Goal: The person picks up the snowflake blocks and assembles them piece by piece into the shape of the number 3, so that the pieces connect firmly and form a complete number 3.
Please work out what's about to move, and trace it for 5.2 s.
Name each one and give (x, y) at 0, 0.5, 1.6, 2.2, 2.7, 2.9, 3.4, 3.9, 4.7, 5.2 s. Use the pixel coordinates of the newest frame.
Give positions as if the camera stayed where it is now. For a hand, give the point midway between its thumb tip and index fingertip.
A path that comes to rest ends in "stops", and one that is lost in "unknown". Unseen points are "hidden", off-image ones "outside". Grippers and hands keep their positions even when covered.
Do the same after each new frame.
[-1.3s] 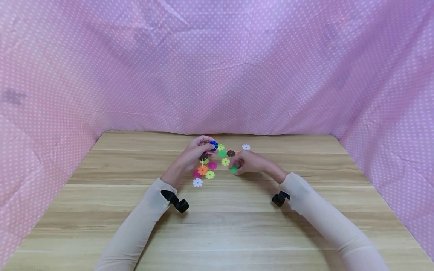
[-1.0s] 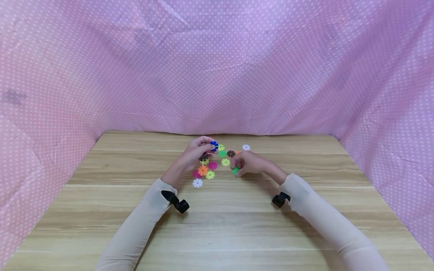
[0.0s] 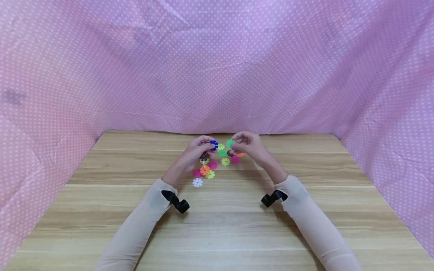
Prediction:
multicolored snowflake block chain: (206, 157) (207, 156) (206, 156) (205, 155) (207, 154) (207, 154) (208, 153) (209, 155) (213, 166) (213, 164)
green snowflake block: (231, 144) (229, 146) (227, 147) (228, 148) (228, 145) (228, 145) (227, 144) (229, 143) (224, 149) (221, 146)
left hand: (212, 144) (213, 144) (217, 145) (217, 144) (217, 141) (217, 141) (217, 141) (220, 143) (219, 151) (215, 149)
right hand: (230, 143) (229, 145) (228, 145) (229, 146) (229, 143) (230, 142) (228, 142) (230, 142) (226, 148) (235, 157)

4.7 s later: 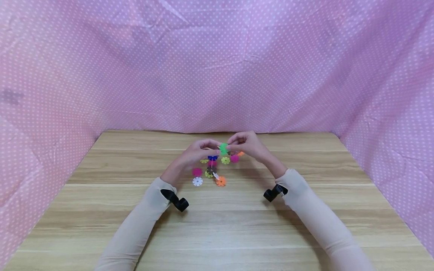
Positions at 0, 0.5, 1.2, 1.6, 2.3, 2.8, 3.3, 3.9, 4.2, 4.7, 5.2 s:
green snowflake block: (224, 148) (220, 145) (219, 147) (219, 145) (219, 145) (219, 147) (219, 149) (219, 148) (219, 148) (217, 147) (212, 144)
pink snowflake block: (235, 158) (235, 158) (235, 160) (236, 159) (228, 143) (228, 144) (228, 146) (227, 147) (227, 147) (225, 146) (220, 143)
right hand: (226, 147) (235, 156) (233, 162) (235, 159) (227, 143) (226, 145) (224, 147) (225, 148) (225, 149) (224, 147) (228, 156)

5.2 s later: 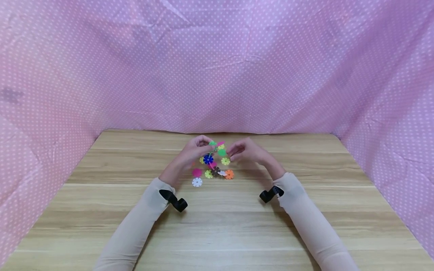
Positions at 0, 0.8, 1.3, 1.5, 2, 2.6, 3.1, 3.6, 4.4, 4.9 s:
green snowflake block: (212, 145) (212, 146) (212, 146) (212, 147) (214, 147) (214, 147) (215, 150) hidden hidden (211, 157)
pink snowflake block: (220, 144) (220, 145) (220, 145) (220, 145) (221, 145) (221, 146) (222, 147) (221, 149) (219, 150) (215, 151)
yellow snowflake block: (225, 161) (227, 164) (231, 160) (231, 150) (230, 142) (229, 144) (228, 145) (226, 146) (224, 147) (220, 147)
left hand: (212, 146) (212, 147) (212, 147) (212, 147) (214, 147) (214, 147) (217, 147) (220, 150) (220, 148) (216, 149)
right hand: (228, 157) (225, 165) (230, 160) (230, 149) (230, 141) (228, 142) (227, 143) (226, 144) (224, 145) (233, 143)

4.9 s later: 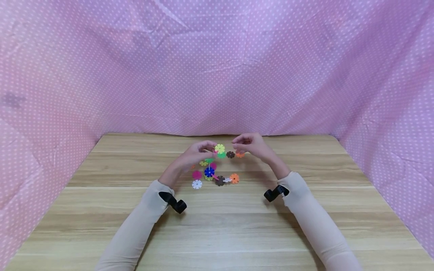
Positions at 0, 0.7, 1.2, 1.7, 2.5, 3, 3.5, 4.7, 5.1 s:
orange snowflake block: (240, 154) (240, 154) (239, 154) (241, 157) (229, 150) stops
right hand: (232, 145) (239, 154) (237, 155) (239, 157) (228, 150) (225, 152) stops

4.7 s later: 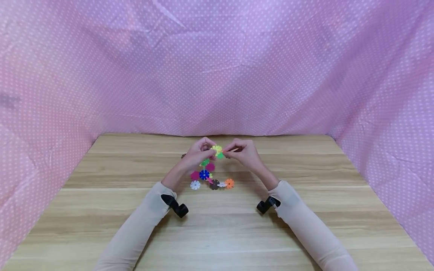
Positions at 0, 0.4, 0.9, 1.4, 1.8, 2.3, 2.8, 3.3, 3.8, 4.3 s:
right hand: (222, 152) (222, 153) (222, 153) (221, 153) (232, 147) (228, 155) (228, 158) (230, 150) stops

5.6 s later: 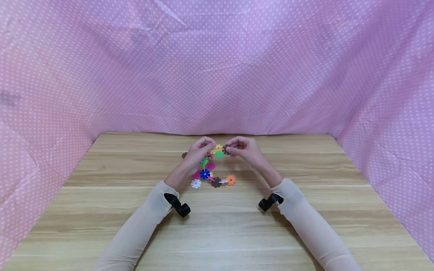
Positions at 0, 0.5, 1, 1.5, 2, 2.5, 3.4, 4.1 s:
left hand: (214, 144) (217, 146) (219, 148) (220, 148) (220, 149) (221, 149) (215, 148) (215, 147)
right hand: (225, 148) (226, 147) (227, 148) (227, 147) (227, 147) (225, 147) (241, 143) (244, 148)

